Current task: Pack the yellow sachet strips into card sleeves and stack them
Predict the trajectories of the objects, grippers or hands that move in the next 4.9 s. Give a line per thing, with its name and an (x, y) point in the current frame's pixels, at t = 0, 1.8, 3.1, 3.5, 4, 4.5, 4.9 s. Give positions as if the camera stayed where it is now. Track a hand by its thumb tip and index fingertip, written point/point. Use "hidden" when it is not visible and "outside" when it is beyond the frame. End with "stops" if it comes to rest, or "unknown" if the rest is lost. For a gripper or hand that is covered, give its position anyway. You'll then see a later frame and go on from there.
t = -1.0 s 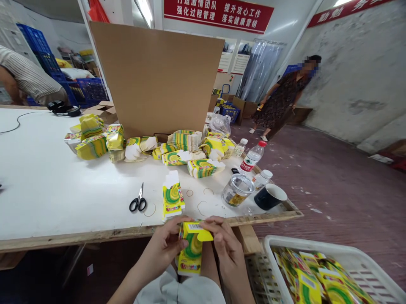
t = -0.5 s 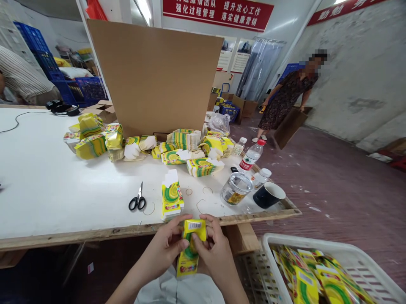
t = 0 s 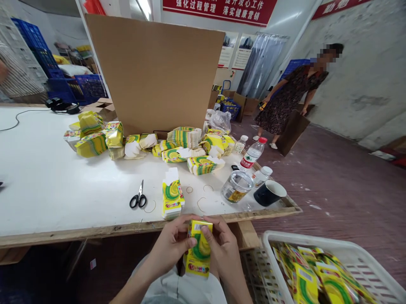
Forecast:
yellow-green card sleeve: (172, 193) (187, 219) (191, 218) (190, 225) (196, 227) (202, 249) (196, 243)
left hand: (201, 239)/(203, 218) (178, 211)/(185, 217) (175, 198)/(173, 187) (187, 219)/(194, 210) (192, 225)/(187, 200) (200, 250)/(201, 212) (196, 240)/(203, 219)

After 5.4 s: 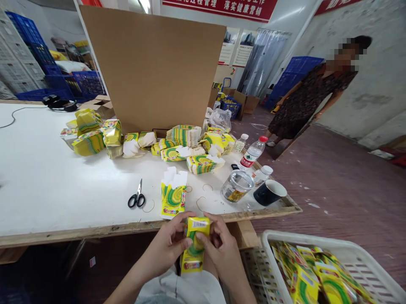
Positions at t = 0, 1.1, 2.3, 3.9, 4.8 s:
yellow-green card sleeve: (174, 196) (179, 201) (190, 220) (192, 245) (241, 226)
left hand: (197, 242)/(199, 214) (186, 225)/(189, 202) (186, 215)/(182, 200) (189, 236)/(195, 217) (192, 229)/(193, 202)
right hand: (200, 232)/(202, 216) (201, 213)/(203, 208) (194, 227)/(193, 229) (198, 232)/(201, 217) (259, 234)/(264, 230)

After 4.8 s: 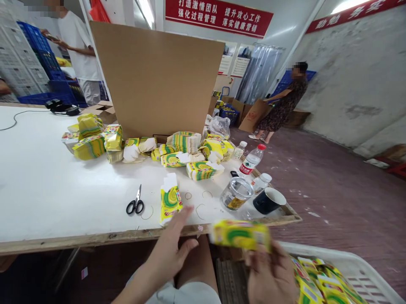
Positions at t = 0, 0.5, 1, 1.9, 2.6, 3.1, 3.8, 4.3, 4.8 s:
yellow-green card sleeve: (171, 200) (172, 205) (172, 205) (175, 222) (188, 245) (194, 255) (190, 253) (191, 255) hidden
left hand: (191, 238)/(192, 210) (177, 230)/(183, 204) (176, 226)/(182, 208) (175, 218)/(181, 216) (184, 242)/(185, 222) (191, 257)/(191, 216) (189, 246)/(196, 221) (193, 249)/(197, 226) (176, 216)/(177, 200)
right hand: (259, 245)/(264, 240) (183, 210)/(184, 206) (182, 209)/(183, 209) (183, 231)/(182, 233) (203, 238)/(200, 217) (204, 238)/(200, 242) (197, 242)/(198, 225) (200, 238)/(198, 229) unknown

